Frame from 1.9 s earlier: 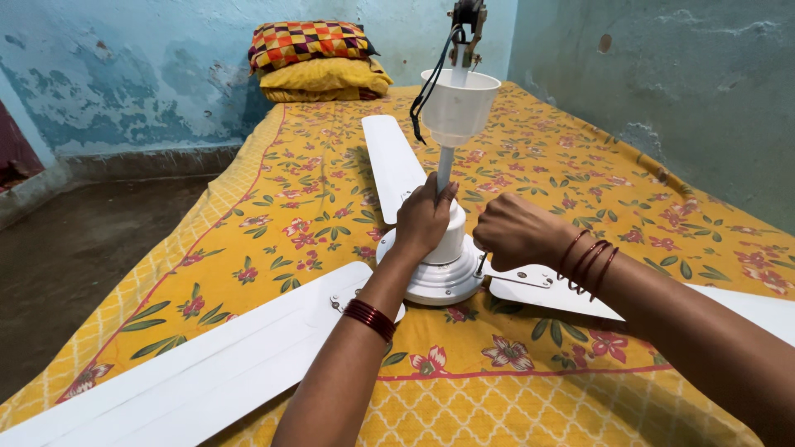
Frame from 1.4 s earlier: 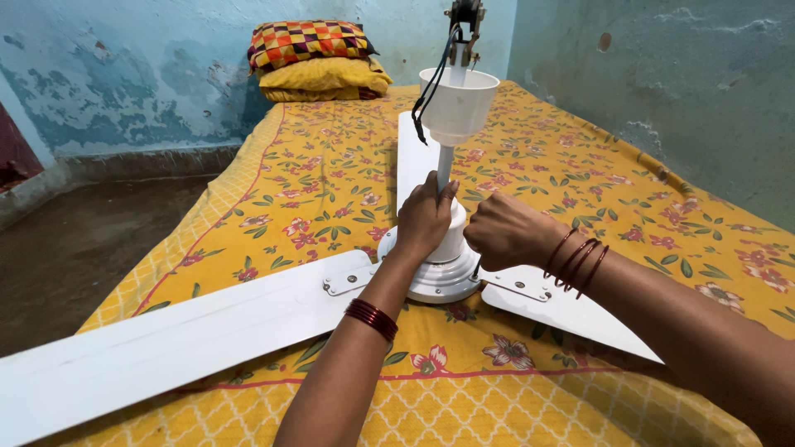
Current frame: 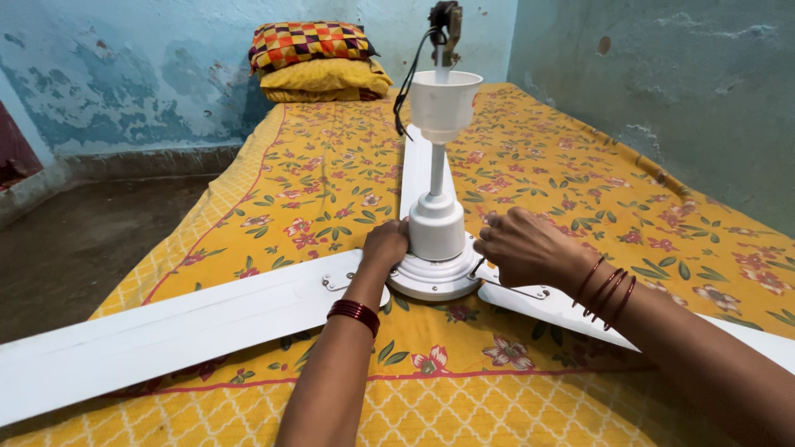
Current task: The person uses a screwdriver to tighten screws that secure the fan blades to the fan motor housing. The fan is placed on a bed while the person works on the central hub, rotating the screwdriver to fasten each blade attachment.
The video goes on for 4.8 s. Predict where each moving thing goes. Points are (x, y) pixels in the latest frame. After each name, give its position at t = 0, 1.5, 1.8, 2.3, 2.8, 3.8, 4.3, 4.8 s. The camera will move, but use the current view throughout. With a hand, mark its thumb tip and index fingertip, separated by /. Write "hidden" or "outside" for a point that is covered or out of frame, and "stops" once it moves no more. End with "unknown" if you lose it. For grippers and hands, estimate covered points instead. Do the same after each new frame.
small screwdriver: (482, 260) (472, 276) (472, 277) (472, 276) (472, 276) (474, 262) stops
left hand: (404, 217)/(401, 235) (400, 221)/(398, 236) (401, 221)/(399, 235) (401, 220)/(399, 235) (401, 221)/(400, 236) (398, 226)/(394, 239) (399, 229)/(385, 242) (392, 240)/(371, 260)
right hand: (508, 251)/(506, 253) (485, 247)/(496, 256) (480, 244)/(492, 253) (477, 245)/(490, 254) (475, 246)/(486, 253) (491, 250)/(491, 244) (486, 247)/(495, 239) (493, 251)/(503, 241)

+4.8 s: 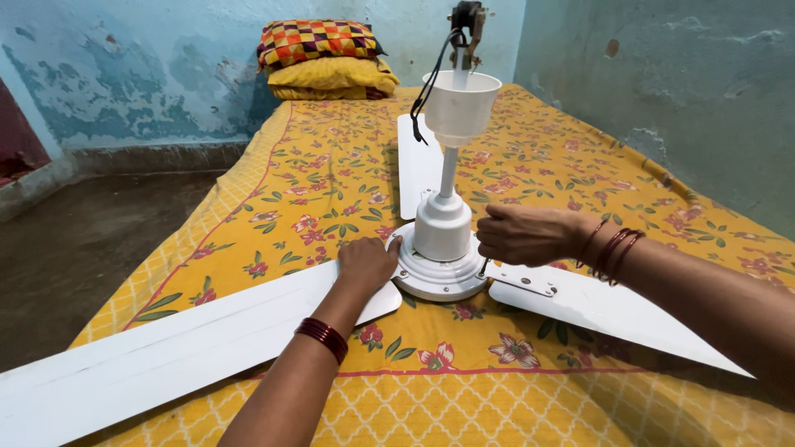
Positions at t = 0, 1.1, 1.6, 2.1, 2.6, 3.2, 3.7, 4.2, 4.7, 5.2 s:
right hand: (501, 251)/(512, 241) (513, 250)/(511, 243) (527, 249)/(521, 248) (508, 251)/(513, 251) (504, 244)/(506, 247) (501, 247)/(505, 246) (504, 246)/(515, 246) (511, 251)/(513, 256) (500, 241)/(501, 240) (498, 243)/(489, 245)

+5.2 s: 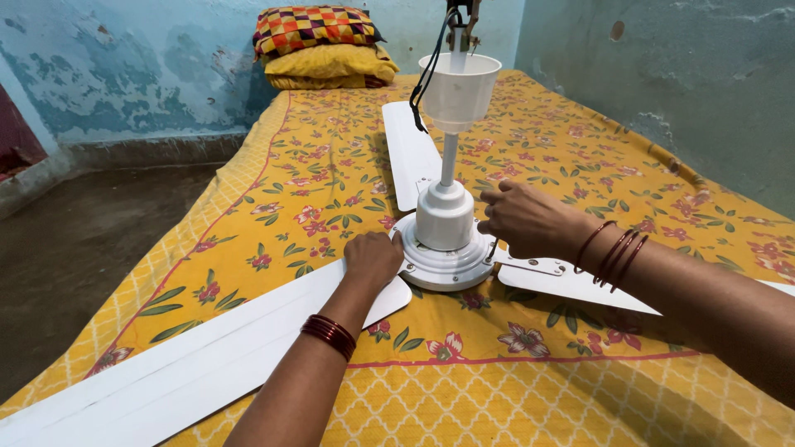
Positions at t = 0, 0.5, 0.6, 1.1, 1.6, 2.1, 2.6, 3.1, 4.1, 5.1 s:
small screwdriver: (496, 242) (494, 243) (494, 243) (493, 248) (488, 257) (493, 255) (491, 253) (489, 250) (490, 237) (492, 235)
right hand: (503, 231)/(494, 233) (502, 235)/(497, 237) (502, 235)/(497, 237) (511, 233)/(517, 234) (516, 242)/(514, 236) (524, 244)/(525, 239) (523, 244)/(524, 243) (513, 237)/(513, 238) (488, 178)/(489, 207) (481, 190)/(463, 197)

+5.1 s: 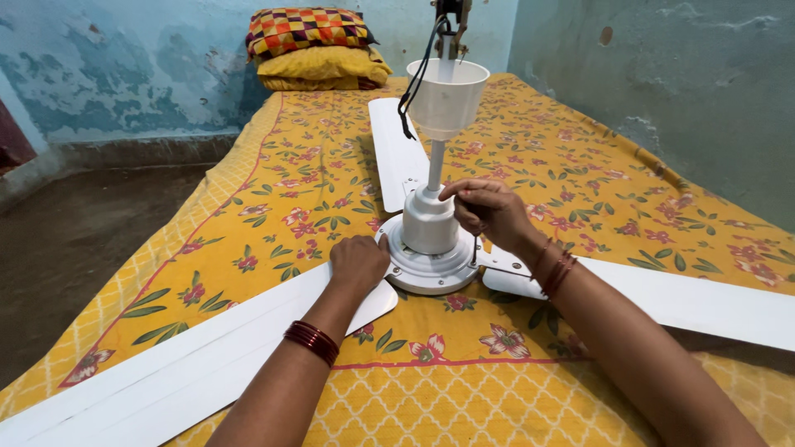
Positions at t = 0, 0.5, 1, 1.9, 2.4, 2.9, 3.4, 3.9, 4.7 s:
small screwdriver: (476, 236) (477, 237) (478, 241) (474, 248) (470, 262) hidden hidden hidden (491, 236)
right hand: (465, 191)/(447, 198) (469, 169)/(482, 206) (484, 169)/(493, 207) (478, 173)/(483, 213) (482, 174)/(479, 213) (481, 175)/(471, 217) (484, 174)/(470, 215) (487, 172)/(467, 211) (511, 163)/(513, 200)

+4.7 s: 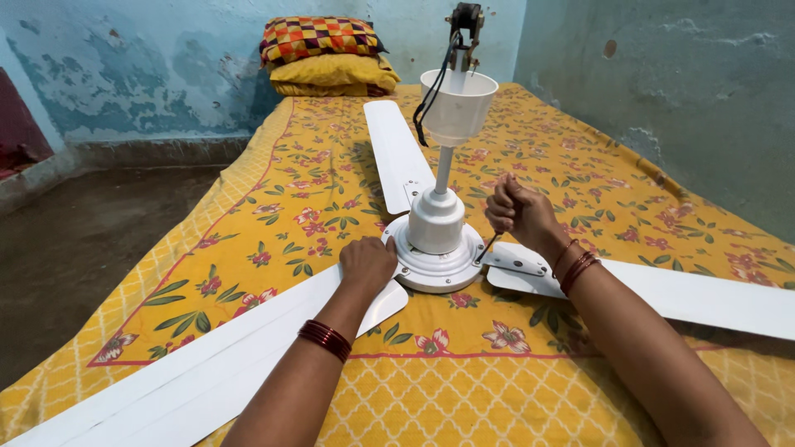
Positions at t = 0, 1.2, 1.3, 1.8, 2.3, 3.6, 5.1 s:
small screwdriver: (494, 237) (483, 233) (484, 231) (481, 223) (494, 229) (478, 249) (480, 253)
right hand: (514, 169)/(515, 204) (490, 164)/(481, 200) (498, 162)/(486, 195) (472, 175)/(475, 201) (494, 218)/(496, 219) (481, 232)/(487, 224) (471, 220)/(490, 226)

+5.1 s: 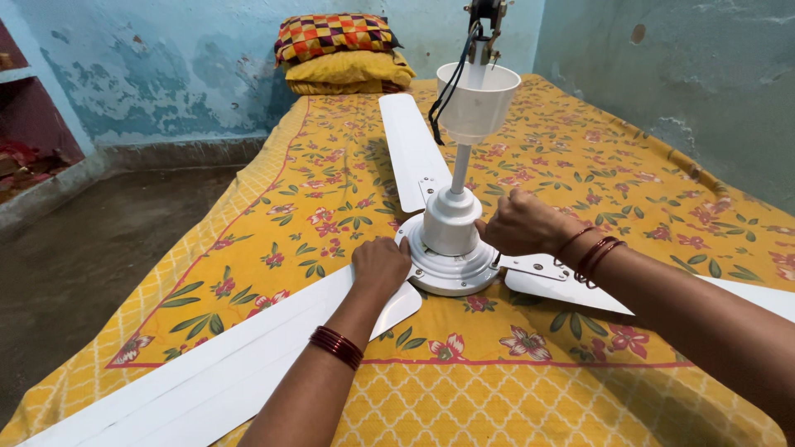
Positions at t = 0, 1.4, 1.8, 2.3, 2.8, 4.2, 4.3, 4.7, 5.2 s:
small screwdriver: (499, 256) (502, 254) (504, 249) (496, 216) (506, 224) (500, 229) (498, 231) (500, 235) (504, 237)
right hand: (490, 220)/(510, 226) (507, 224)/(519, 233) (501, 218)/(520, 227) (506, 216)/(509, 206) (511, 215)/(509, 191) (502, 191)/(482, 198) (496, 189)/(482, 202) (494, 166)/(513, 202) (518, 164)/(528, 206)

